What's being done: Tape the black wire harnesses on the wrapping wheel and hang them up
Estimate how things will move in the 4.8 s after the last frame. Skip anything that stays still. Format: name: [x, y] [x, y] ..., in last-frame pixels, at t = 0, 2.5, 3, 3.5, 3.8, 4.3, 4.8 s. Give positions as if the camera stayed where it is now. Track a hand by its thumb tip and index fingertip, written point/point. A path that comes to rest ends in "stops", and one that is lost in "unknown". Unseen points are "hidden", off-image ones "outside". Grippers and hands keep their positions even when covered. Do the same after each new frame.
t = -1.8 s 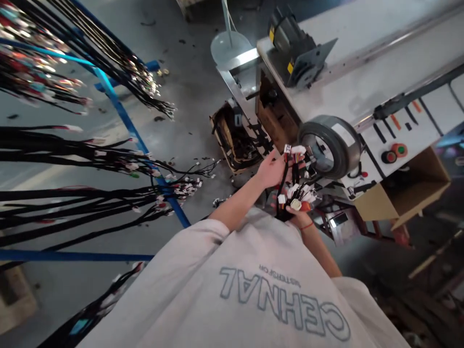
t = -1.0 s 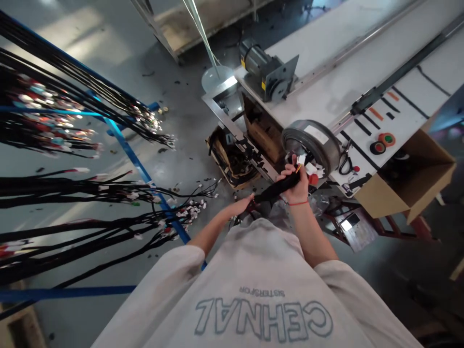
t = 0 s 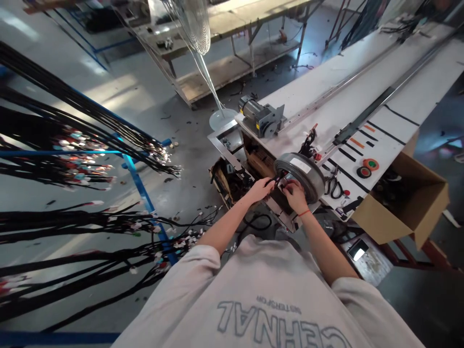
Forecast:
black wire harness with connectors: [276, 182] hidden hidden [272, 199] [269, 203] [266, 208] hidden
gray sliding clamp with long lever: [353, 127] [332, 145] [338, 143] [348, 142] stops
right hand: [284, 188]/[285, 190] [332, 135]/[334, 142] [332, 135]/[327, 142] [365, 169]/[366, 167] [361, 170]/[364, 168] [345, 185]/[346, 176] [350, 195]/[360, 200]

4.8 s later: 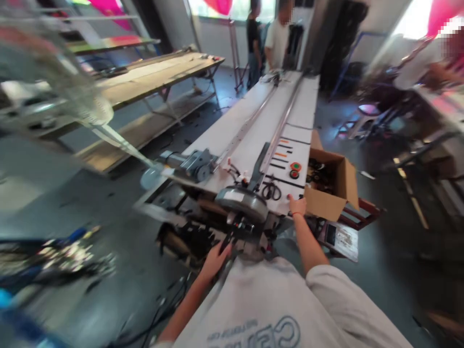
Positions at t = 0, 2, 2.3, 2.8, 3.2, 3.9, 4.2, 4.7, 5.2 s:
black wire harness with connectors: hidden [234, 228] [230, 240] [222, 248] [229, 230] [228, 245] [228, 243] [229, 234] [228, 242]

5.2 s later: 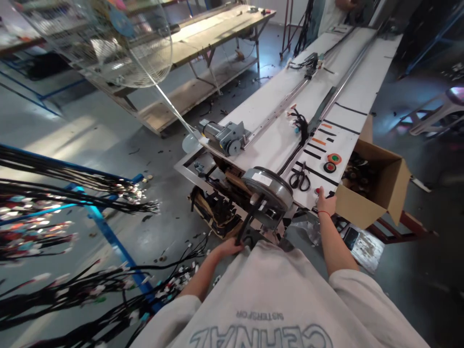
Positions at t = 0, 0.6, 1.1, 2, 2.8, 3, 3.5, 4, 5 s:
black wire harness with connectors: [246, 221] [239, 229] [238, 229] [250, 219] [248, 194] [248, 195] [241, 212] [253, 211] hidden
black-handled scissors: [299, 178] [299, 178] [299, 178] [299, 178] [299, 199] [264, 231] [305, 232] [298, 197] [301, 193]
left hand: [248, 242]/[239, 246] [234, 245]/[234, 251] [234, 246]/[235, 251] [246, 215]/[253, 218] [246, 190]/[241, 189] [248, 191]/[241, 188] [249, 199]/[253, 214] [263, 194]/[263, 203] unknown
right hand: [318, 188]/[329, 196] [322, 188]/[330, 195] [318, 189]/[328, 195] [312, 176]/[317, 176] [293, 204]/[290, 205] [270, 212]/[259, 238] [306, 220]/[305, 248] [301, 191]/[306, 194] [329, 164]/[330, 162]

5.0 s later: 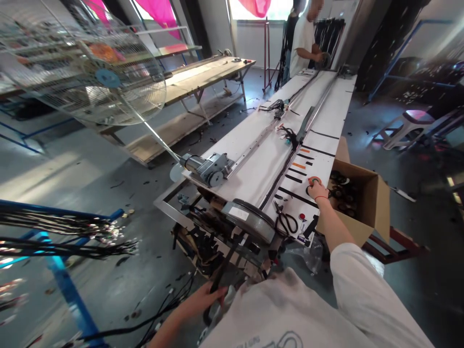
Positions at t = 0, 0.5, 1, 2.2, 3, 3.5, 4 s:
black wire harness with connectors: hidden [235, 252] [232, 236] [233, 255] [233, 252] [237, 239] [224, 261]
right hand: [311, 187]/[312, 184] [310, 182]/[311, 180] [240, 235]/[239, 235] [303, 211]/[315, 216] [304, 210]/[315, 216] stops

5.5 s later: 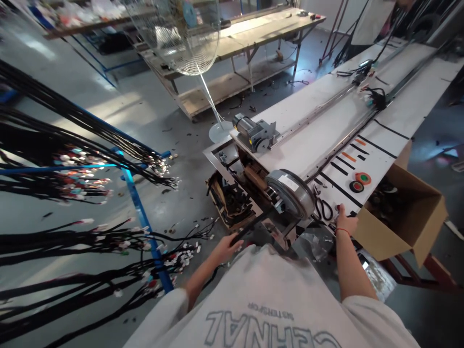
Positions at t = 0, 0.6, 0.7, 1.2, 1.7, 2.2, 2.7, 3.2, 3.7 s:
black wire harness with connectors: hidden [263, 213] [264, 216] [268, 212] [256, 222] [261, 218] [268, 211] [259, 218] [267, 214]

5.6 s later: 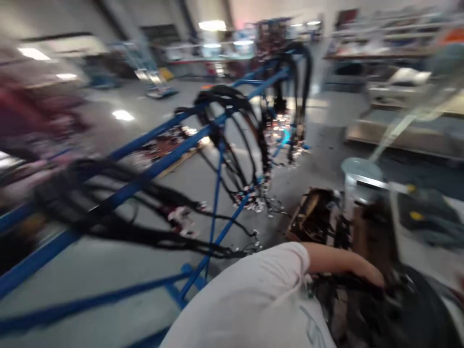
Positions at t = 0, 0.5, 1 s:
black wire harness with connectors: hidden [339, 282] [389, 285]

